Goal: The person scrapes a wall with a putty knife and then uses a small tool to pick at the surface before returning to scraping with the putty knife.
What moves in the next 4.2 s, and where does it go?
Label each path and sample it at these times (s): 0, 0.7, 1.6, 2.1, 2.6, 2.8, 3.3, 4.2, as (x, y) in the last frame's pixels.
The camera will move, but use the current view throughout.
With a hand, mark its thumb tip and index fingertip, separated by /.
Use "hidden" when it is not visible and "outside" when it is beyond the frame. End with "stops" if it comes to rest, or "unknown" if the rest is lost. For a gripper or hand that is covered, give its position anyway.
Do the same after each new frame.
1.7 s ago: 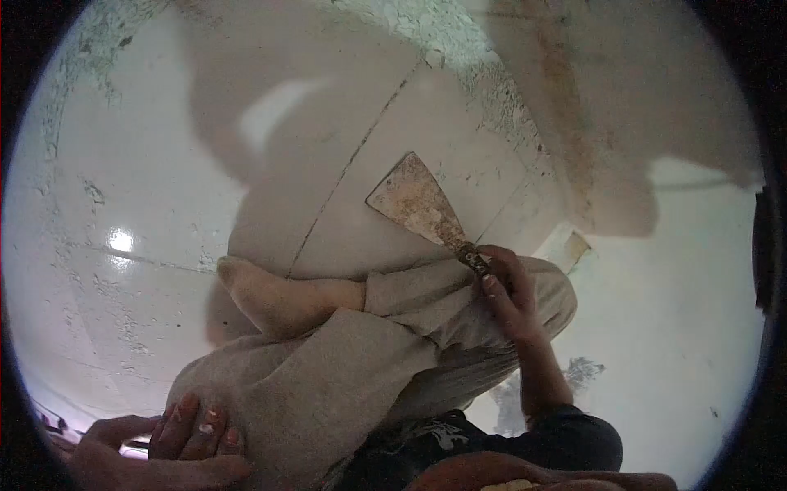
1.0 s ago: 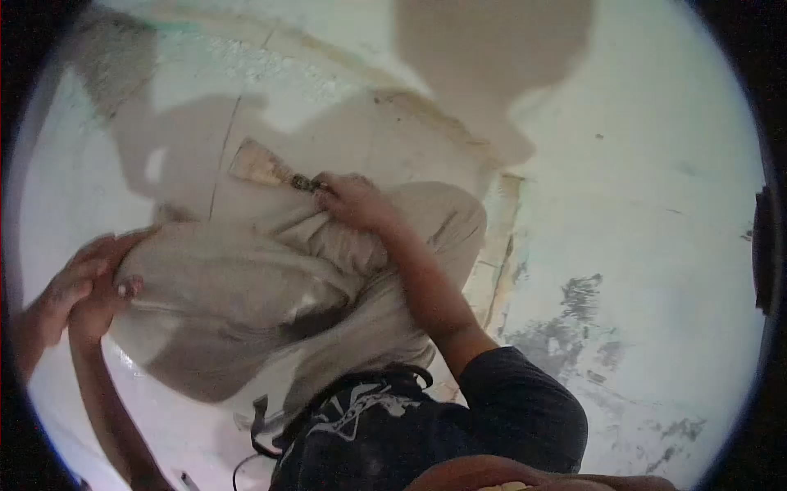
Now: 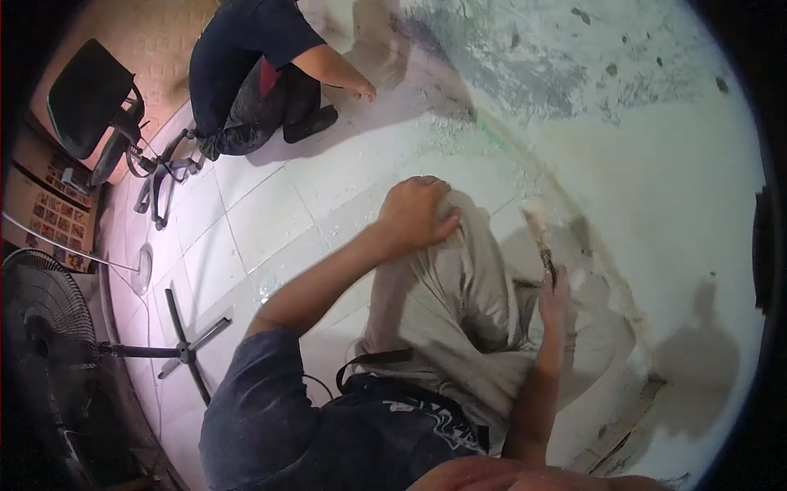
metal putty knife with dark handle: (541, 243) (555, 230) (562, 240) (575, 246) (586, 248) (585, 250) (584, 250) (580, 226)
left hand: (457, 212)/(449, 186) (440, 194)/(433, 184) (440, 191)/(439, 180) (440, 192)/(438, 185) (439, 184)/(436, 180) (436, 185)/(433, 179) (440, 185)/(436, 173) (580, 223)/(576, 224)
right hand: (549, 273)/(552, 269) (540, 265)/(549, 261) (559, 262)/(547, 264) (565, 275)/(558, 277) (575, 280)/(566, 281) (574, 280)/(566, 281) (572, 281)/(564, 280) (571, 251)/(576, 240)

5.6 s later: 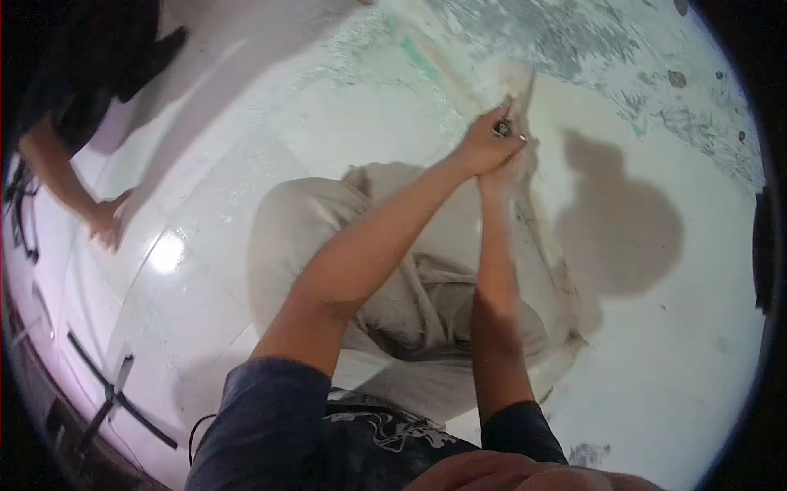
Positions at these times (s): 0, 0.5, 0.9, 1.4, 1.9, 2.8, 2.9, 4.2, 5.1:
metal putty knife with dark handle: (510, 103) (523, 152) (500, 130) (496, 133) (529, 112) (518, 90) (515, 92) (505, 76) (516, 227)
left hand: (523, 141)/(506, 100) (522, 181)/(516, 137) (501, 159)/(491, 120) (496, 139)/(489, 125) (516, 96)/(534, 114) (518, 83)/(537, 98) (511, 83)/(530, 96) (500, 66)/(516, 88) unknown
right hand: (493, 132)/(507, 114) (490, 187)/(510, 171) (481, 171)/(485, 153) (492, 173)/(504, 152) (524, 160)/(539, 133) (516, 134)/(528, 108) (507, 134)/(521, 112) (493, 117)/(500, 101) (511, 254)/(511, 249)

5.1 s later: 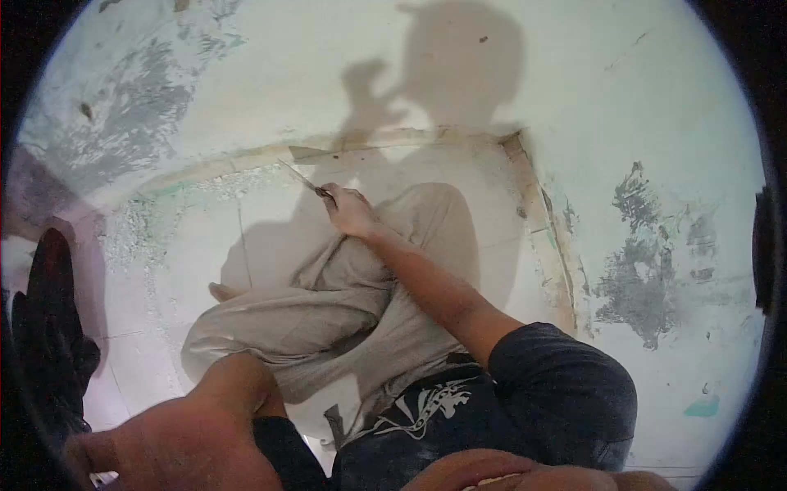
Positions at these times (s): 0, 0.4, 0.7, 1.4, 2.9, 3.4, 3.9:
metal putty knife with dark handle: (309, 183) (312, 183) (310, 183) (306, 185) (193, 142) (182, 152) (182, 155)
right hand: (329, 198)/(330, 193) (328, 199)/(329, 193) (330, 200)/(329, 192) (327, 200)/(323, 188) (215, 161)/(201, 138) (208, 172)/(206, 155) (202, 181)/(207, 169)

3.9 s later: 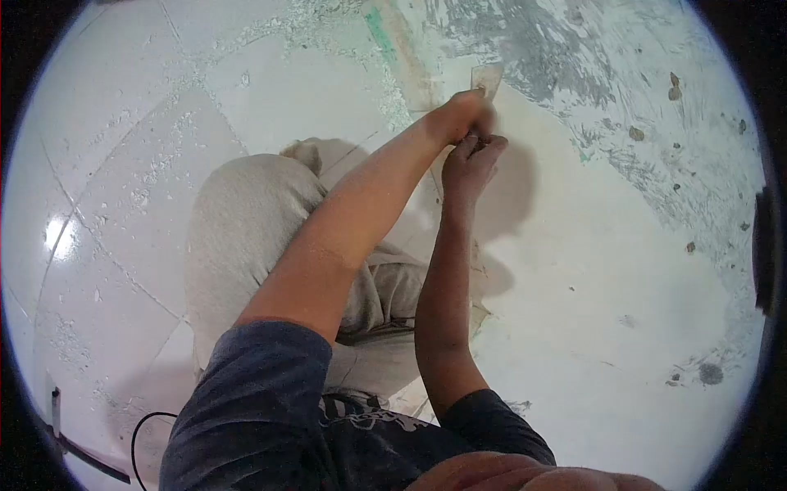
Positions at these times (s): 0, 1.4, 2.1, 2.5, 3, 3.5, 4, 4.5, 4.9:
metal putty knife with dark handle: (484, 93) (488, 92) (491, 110) (479, 79) (477, 76) (475, 72) (483, 87) (468, 76) (497, 118)
left hand: (484, 86)/(492, 103) (485, 82)/(490, 103) (488, 102)/(489, 123) (470, 71)/(478, 93) (468, 64)/(477, 88) (467, 61)/(476, 86) (478, 79)/(486, 102) (459, 59)/(468, 83) (493, 106)/(497, 125)
right hand: (475, 133)/(484, 136) (476, 131)/(487, 132) (481, 156)/(488, 156) (471, 121)/(480, 127) (473, 116)/(480, 121) (471, 112)/(480, 113) (477, 128)/(485, 128) (469, 124)/(476, 124) (488, 162)/(496, 161)

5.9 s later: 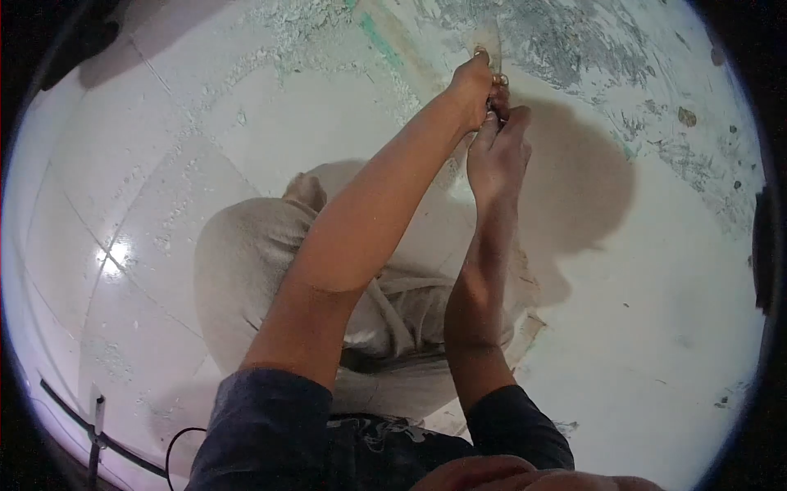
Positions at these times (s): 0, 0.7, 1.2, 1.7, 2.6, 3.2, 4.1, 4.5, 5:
metal putty knife with dark handle: (491, 64) (439, 190) (422, 198) (433, 187) (436, 182) stops
left hand: (488, 53)/(500, 76) (451, 173)/(445, 185) (430, 180)/(428, 198) (444, 171)/(441, 187) (454, 174)/(444, 191) (455, 174)/(446, 180) (445, 164)/(443, 181) (444, 162)/(443, 176) (454, 166)/(450, 176)
right hand: (493, 119)/(502, 113) (433, 240)/(441, 234) (411, 239)/(425, 226) (422, 237)/(429, 226) (417, 229)/(416, 232) (413, 230)/(415, 226) (418, 234)/(417, 228) (415, 235)/(413, 230) (412, 235)/(412, 223)

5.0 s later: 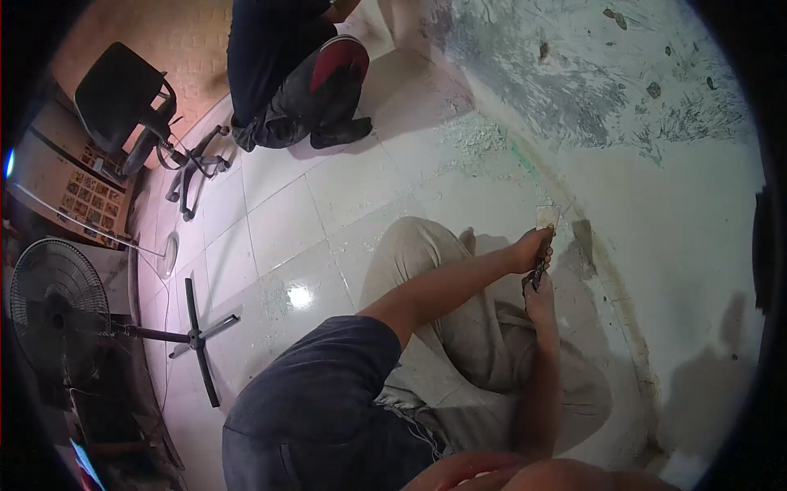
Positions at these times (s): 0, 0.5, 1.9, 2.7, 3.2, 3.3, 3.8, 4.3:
left hand: (553, 224)/(556, 237) (553, 225)/(555, 238) (557, 220)/(563, 234) (543, 231)/(547, 247) (544, 239)/(549, 254) (545, 238)/(551, 254) (560, 227)/(565, 242) (551, 232)/(553, 246)
right hand: (529, 281)/(531, 275) (529, 279)/(532, 277) (528, 277)/(538, 272) (513, 287)/(522, 276) (510, 293)/(519, 287) (513, 289)/(520, 289) (527, 280)/(533, 278) (520, 284)/(528, 278)

